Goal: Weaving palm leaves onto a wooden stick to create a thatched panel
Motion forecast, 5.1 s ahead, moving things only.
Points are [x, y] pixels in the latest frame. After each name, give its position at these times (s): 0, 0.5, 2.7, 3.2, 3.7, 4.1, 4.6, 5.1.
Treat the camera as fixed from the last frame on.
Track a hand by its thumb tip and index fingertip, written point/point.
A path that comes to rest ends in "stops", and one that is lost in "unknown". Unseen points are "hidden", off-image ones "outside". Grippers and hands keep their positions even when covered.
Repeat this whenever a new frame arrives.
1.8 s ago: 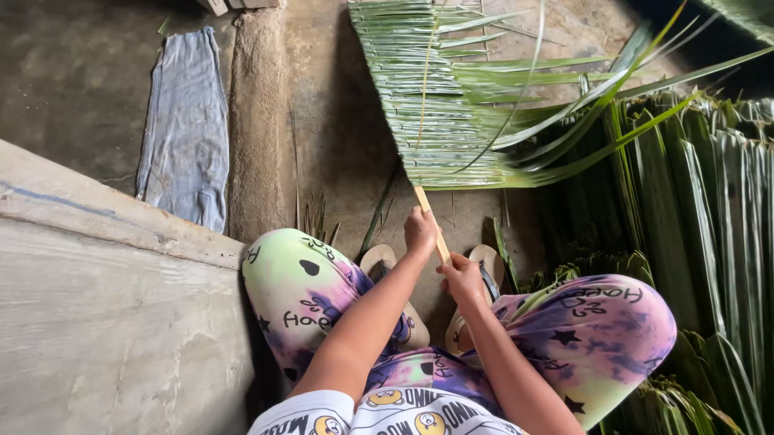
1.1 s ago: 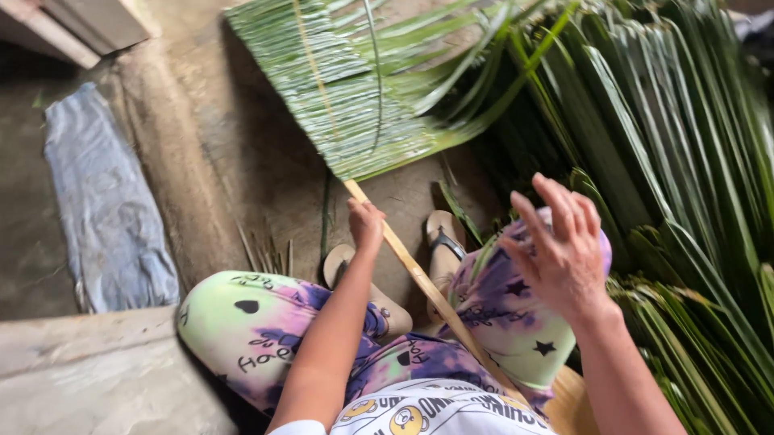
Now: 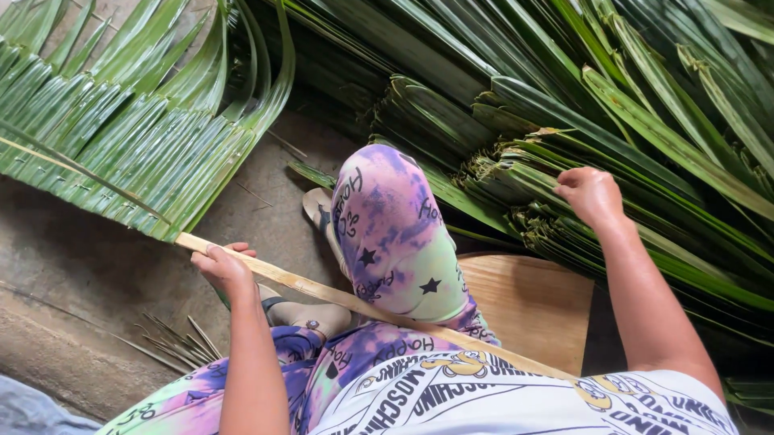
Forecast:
palm thatch panel on a wooden stick: [115, 143] [108, 149] outside stops
long green palm leaves: hidden [617, 207] hidden [168, 209] [194, 233] [185, 242] [184, 239] [182, 247]
left hand: [211, 248]/[200, 245] [212, 249]/[202, 244] outside [138, 235]/[127, 224] [190, 238]/[180, 232] [159, 232]/[150, 228] [171, 227]/[165, 224] [176, 228]/[172, 223]
right hand: [553, 191]/[558, 182] [544, 193]/[557, 171] outside [226, 60]/[221, 40] [210, 186]/[229, 176] [216, 194]/[222, 184] [204, 199]/[210, 196] [198, 207]/[202, 203]

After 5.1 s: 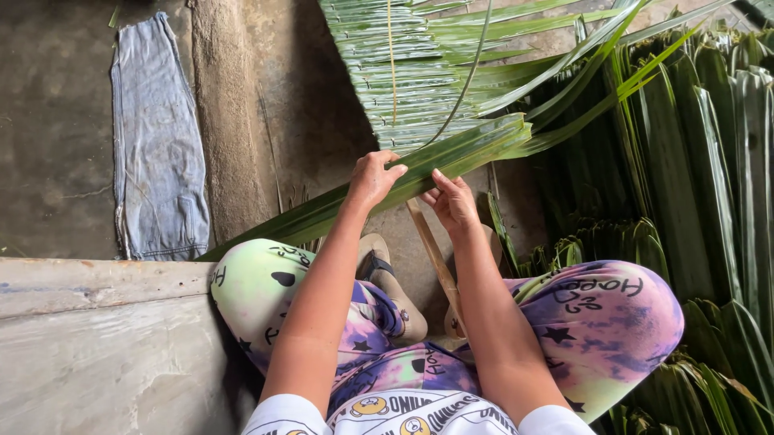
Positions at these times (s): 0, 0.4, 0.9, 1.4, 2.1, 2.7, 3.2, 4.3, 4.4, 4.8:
palm thatch panel on a wooden stick: [405, 66] [405, 66] [405, 66] [405, 66] [405, 66] [405, 66] [405, 66] [405, 87] [407, 89] [412, 94]
long green palm leaves: [393, 181] [394, 181] [381, 200] [363, 203] [358, 203] [358, 203] [358, 202] [396, 199] [396, 199] [408, 194]
left hand: [403, 167]/[402, 160] [404, 169]/[402, 160] [389, 190]/[384, 183] [385, 186]/[383, 177] [381, 187]/[382, 177] [381, 188]/[382, 177] [381, 189]/[381, 178] [395, 191]/[372, 196] [395, 190]/[375, 195] [398, 191]/[386, 194]
right hand: [434, 170]/[437, 169] [432, 168]/[433, 171] [435, 178]/[441, 189] [432, 179]/[435, 187] [414, 178]/[415, 188] [413, 180]/[414, 189] [413, 180]/[414, 189] [409, 187]/[417, 200] stops

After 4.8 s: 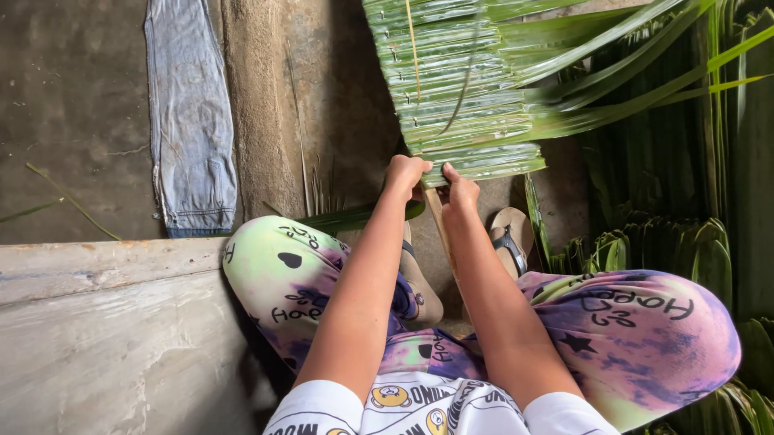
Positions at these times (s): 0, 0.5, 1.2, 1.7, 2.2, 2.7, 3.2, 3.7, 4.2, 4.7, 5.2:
palm thatch panel on a wooden stick: [447, 66] [432, 66] [428, 52] [428, 52] [413, 44] [415, 45] [425, 52] [425, 48] [425, 44] [420, 27] [422, 23]
long green palm leaves: [441, 169] [441, 172] [472, 159] [474, 158] [471, 165] [461, 161] [463, 159] [463, 156] [461, 149] stops
thin stitching strip: [474, 42] [474, 42] [474, 42] [474, 42] [474, 42] [474, 42] [474, 42] [474, 42] [474, 42] outside outside
left hand: [430, 166]/[418, 168] [429, 159]/[420, 161] [432, 153]/[428, 155] [432, 154]/[422, 153] [406, 150]/[415, 169] [397, 142]/[407, 158] [399, 145]/[409, 164] [413, 145]/[403, 154] [420, 140]/[413, 146] [413, 81]/[404, 77] [401, 24]/[399, 30]
right hand: [442, 160]/[451, 173] [441, 163]/[443, 184] [484, 137]/[496, 155] [490, 123]/[499, 147] [494, 153]/[498, 171] [484, 150]/[489, 169] [486, 142]/[490, 161] [481, 130]/[482, 152] [425, 127]/[432, 144] [418, 127]/[430, 145] [420, 133]/[426, 139]

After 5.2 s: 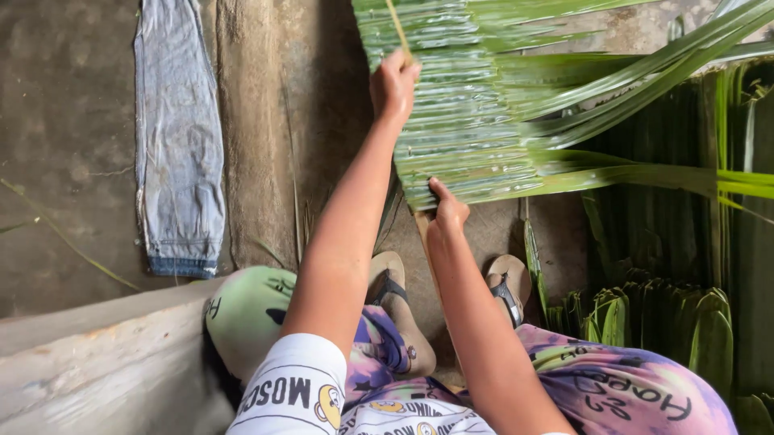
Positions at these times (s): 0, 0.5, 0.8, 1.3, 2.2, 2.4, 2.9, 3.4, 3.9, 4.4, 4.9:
palm thatch panel on a wooden stick: [445, 91] [439, 83] [436, 84] [431, 84] [429, 84] [429, 85] [431, 84] [429, 82] [433, 84] [434, 89] [433, 83]
thin stitching strip: [395, 24] [497, 66] [518, 64] [621, 128] [459, 131] [459, 131] [518, 142] [503, 150] [517, 153] [517, 154] [504, 158]
left hand: [415, 68]/[412, 74] [413, 161]/[410, 159] [417, 163]/[412, 163] [416, 169]/[412, 169] [389, 169]/[388, 169] [401, 182]/[409, 185] [417, 224]/[410, 211] [406, 197]/[414, 200] [413, 200]/[420, 206] [409, 197]/[417, 202] [415, 184]/[411, 177]
right hand: [429, 177]/[434, 182] [423, 170]/[434, 184] [421, 168]/[430, 180] [419, 170]/[426, 181] [421, 169]/[429, 180] [422, 169]/[436, 182] [425, 168]/[431, 180] [424, 166]/[431, 180] stops

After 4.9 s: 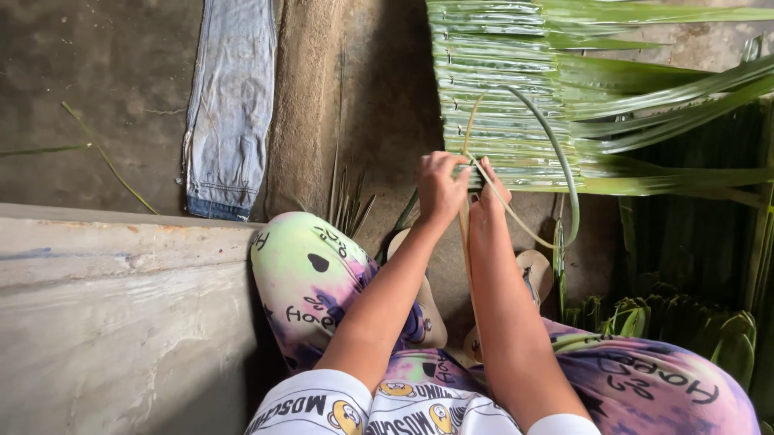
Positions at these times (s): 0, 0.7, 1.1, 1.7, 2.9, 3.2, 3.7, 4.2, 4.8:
palm thatch panel on a wooden stick: [498, 75] [521, 94] [492, 70] [490, 82] [486, 74] [487, 76] [484, 66] [493, 73] [491, 72]
thin stitching strip: [562, 157] [543, 60] [461, 61] [467, 103] [517, 128] [519, 187] [545, 18] [669, 144] [664, 222]
left hand: [464, 171]/[462, 163] outside/[591, 36] outside [463, 129]/[462, 123] [477, 212]/[481, 212] [503, 298]/[504, 302] [494, 153]/[498, 169] [547, 270]/[532, 279] [545, 339]/[519, 344]
right hand: [477, 152]/[481, 171] [472, 163]/[474, 168] [471, 159]/[481, 182] [470, 159]/[476, 182] [476, 168]/[473, 183] [472, 159]/[479, 181] [486, 142]/[492, 169] [476, 155]/[482, 174] [478, 165]/[477, 174]

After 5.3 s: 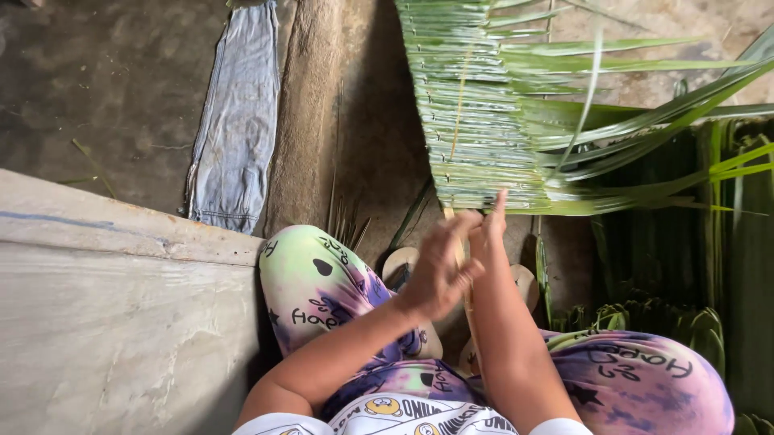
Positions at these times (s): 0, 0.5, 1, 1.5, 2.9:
left hand: [486, 262]/[476, 216] [423, 193]/[426, 178] [428, 214]/[430, 197] [431, 228]/[441, 209] [430, 249]/[438, 230]
right hand: [508, 198]/[493, 210] [762, 95]/[754, 99] unknown

